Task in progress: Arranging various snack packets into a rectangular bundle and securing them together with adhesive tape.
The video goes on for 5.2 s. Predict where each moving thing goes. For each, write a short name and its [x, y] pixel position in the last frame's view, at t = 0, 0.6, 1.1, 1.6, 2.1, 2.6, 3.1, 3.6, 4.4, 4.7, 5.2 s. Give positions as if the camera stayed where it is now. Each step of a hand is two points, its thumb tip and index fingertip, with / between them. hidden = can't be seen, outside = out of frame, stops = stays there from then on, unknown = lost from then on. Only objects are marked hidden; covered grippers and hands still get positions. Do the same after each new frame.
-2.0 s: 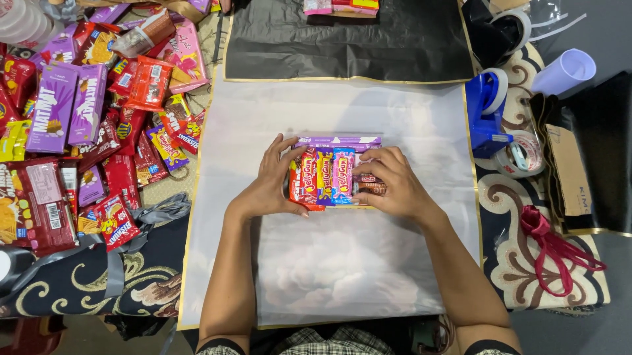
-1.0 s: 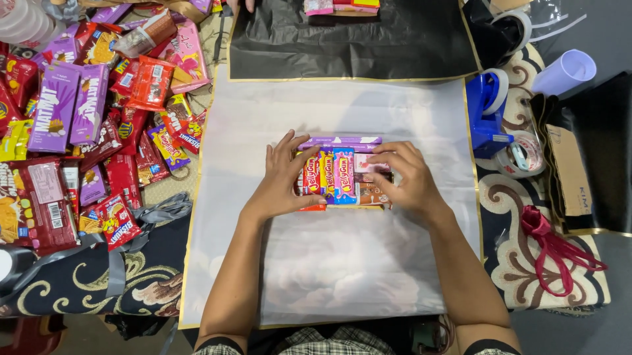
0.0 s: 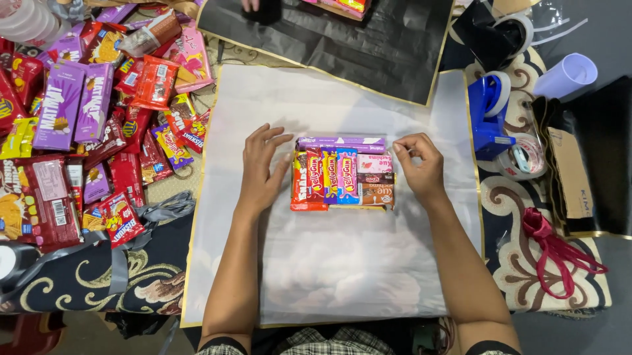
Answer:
purple and yellow JellyGum packet: [172, 147] [172, 147] [175, 146] [183, 128] [270, 137] [251, 132] [240, 130] [261, 145] [232, 189] [187, 203] [170, 182]
left hand: [288, 156]/[292, 137] [191, 150]/[177, 144] [190, 157]/[164, 154] [173, 143]/[174, 136] [260, 143]/[257, 138] [254, 139]/[250, 130] [245, 137]/[240, 131] [250, 141]/[253, 139] [224, 197]/[222, 183] [124, 188]/[124, 180] [46, 155]/[30, 147]
right hand: [397, 144]/[397, 144] [387, 145]/[385, 148] [387, 145]/[385, 148] [388, 146]/[385, 149] [389, 146]/[385, 149] [391, 145]/[388, 148] [390, 145]/[386, 149] [390, 145]/[386, 149] [285, 235]/[280, 234] [222, 224]/[210, 210] [181, 202]/[168, 193]

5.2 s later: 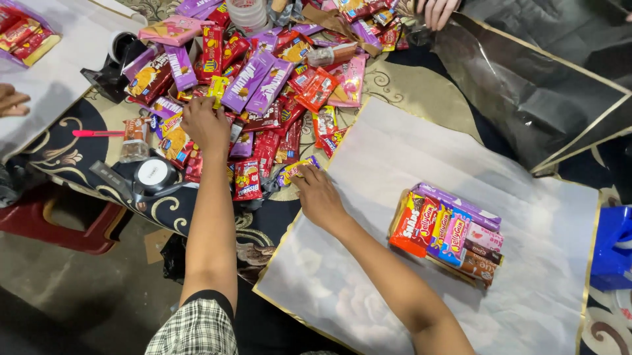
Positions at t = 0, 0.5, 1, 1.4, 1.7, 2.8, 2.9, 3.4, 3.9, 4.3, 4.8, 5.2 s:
yellow and red JellyGum packet: [217, 90] [214, 91] [245, 114] [324, 176] [386, 204] [412, 219] [414, 219] [420, 220] stops
left hand: [220, 112]/[214, 102] [228, 116]/[214, 97] [225, 110]/[226, 109] [315, 159]/[312, 145] [382, 213]/[380, 183] [407, 217]/[405, 205] [407, 217]/[406, 205] [416, 218]/[411, 207] [416, 214]/[414, 200] [416, 214]/[416, 199] [415, 211]/[419, 205] [414, 209]/[420, 206]
right hand: [300, 192]/[293, 180] [280, 176]/[277, 171] [301, 174]/[302, 165] [327, 190]/[329, 179] [406, 206]/[410, 190] [417, 246]/[421, 235] [419, 244]/[424, 239] [430, 244]/[435, 247] [435, 235]/[437, 222] [424, 236]/[429, 215] [416, 246]/[426, 216] [418, 243]/[430, 224]

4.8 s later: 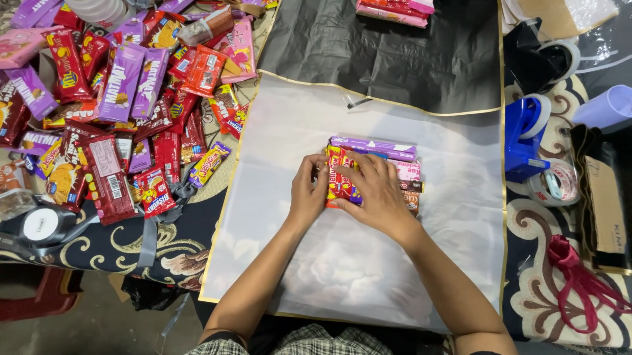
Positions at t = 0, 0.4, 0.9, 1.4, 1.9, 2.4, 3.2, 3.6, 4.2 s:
left hand: [324, 168]/[326, 160] [323, 166]/[329, 161] [329, 170]/[333, 161] [343, 177]/[340, 150] [357, 222]/[361, 164] [359, 200]/[363, 163] [350, 220]/[350, 153] [347, 215]/[346, 153] [346, 208]/[344, 151]
right hand: [335, 201]/[335, 169] [334, 198]/[342, 176] [345, 182]/[339, 165] [373, 186]/[369, 165] [378, 199]/[377, 165] [378, 196]/[373, 172] [410, 182]/[420, 161] [417, 170]/[421, 145] [413, 171]/[411, 145]

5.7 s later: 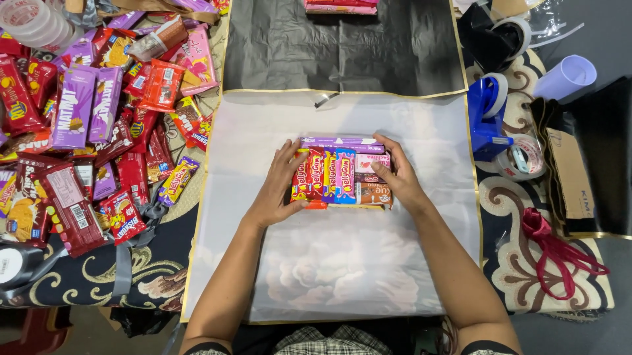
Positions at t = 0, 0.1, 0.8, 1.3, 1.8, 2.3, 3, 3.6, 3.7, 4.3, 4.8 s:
left hand: [315, 204]/[310, 153] [315, 202]/[307, 150] [314, 199]/[304, 147] [315, 196]/[305, 147] [316, 201]/[297, 141] [313, 182]/[296, 138] [322, 197]/[305, 142] [321, 195]/[304, 141] [321, 196]/[305, 140] [321, 194]/[313, 151] [321, 195]/[311, 147]
right hand: [369, 169]/[375, 138] [369, 169]/[375, 138] [369, 169]/[374, 138] [369, 170]/[374, 139] [368, 171]/[374, 139] [368, 171]/[374, 140] [343, 209]/[351, 166] [340, 203]/[346, 170] [333, 204]/[344, 169] [335, 193]/[339, 174] [334, 196]/[335, 179]

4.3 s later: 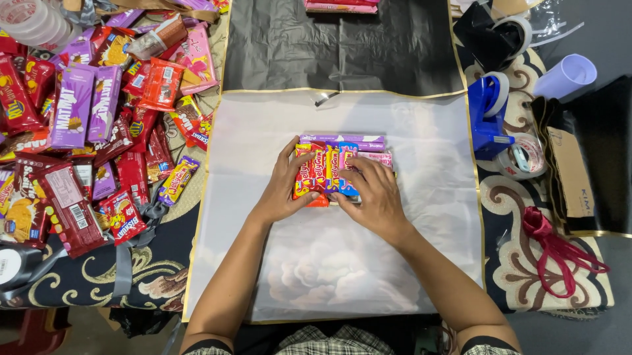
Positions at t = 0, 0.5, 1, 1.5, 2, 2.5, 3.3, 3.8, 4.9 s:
left hand: [322, 194]/[314, 150] [322, 194]/[312, 146] [312, 177]/[313, 144] [348, 153]/[338, 141] [351, 150]/[345, 133] [297, 133]/[294, 115] [315, 143]/[313, 134] [325, 153]/[316, 132] [305, 139]/[318, 131]
right hand: [336, 192]/[340, 173] [335, 195]/[336, 178] [385, 150]/[386, 130] [371, 160]/[373, 134] [371, 159]/[372, 136] [371, 161]/[371, 137] [368, 163]/[372, 138] [347, 194]/[342, 160] [418, 153]/[405, 129]

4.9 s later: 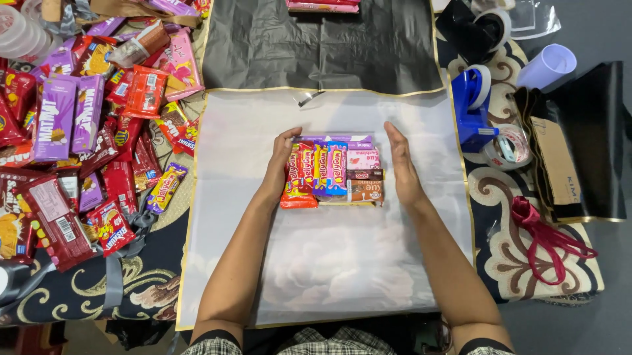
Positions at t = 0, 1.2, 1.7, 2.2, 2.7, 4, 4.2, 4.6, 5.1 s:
strip of clear adhesive tape: hidden hidden hidden hidden hidden hidden [472, 135] [481, 137] [503, 169]
left hand: [289, 140]/[303, 131] [279, 139]/[294, 127] [275, 138]/[295, 125] [269, 138]/[293, 125] [261, 139]/[287, 126] [458, 161]/[470, 158] [464, 143]/[473, 144] [471, 128]/[486, 137] [487, 141]/[484, 122]
right hand: [402, 149]/[389, 125] [380, 151]/[368, 127] [388, 147]/[374, 127] [403, 143]/[383, 128] [411, 140]/[390, 133] [484, 118]/[491, 118] [478, 122]/[482, 124] [493, 137]/[490, 149] [527, 199]/[516, 213]

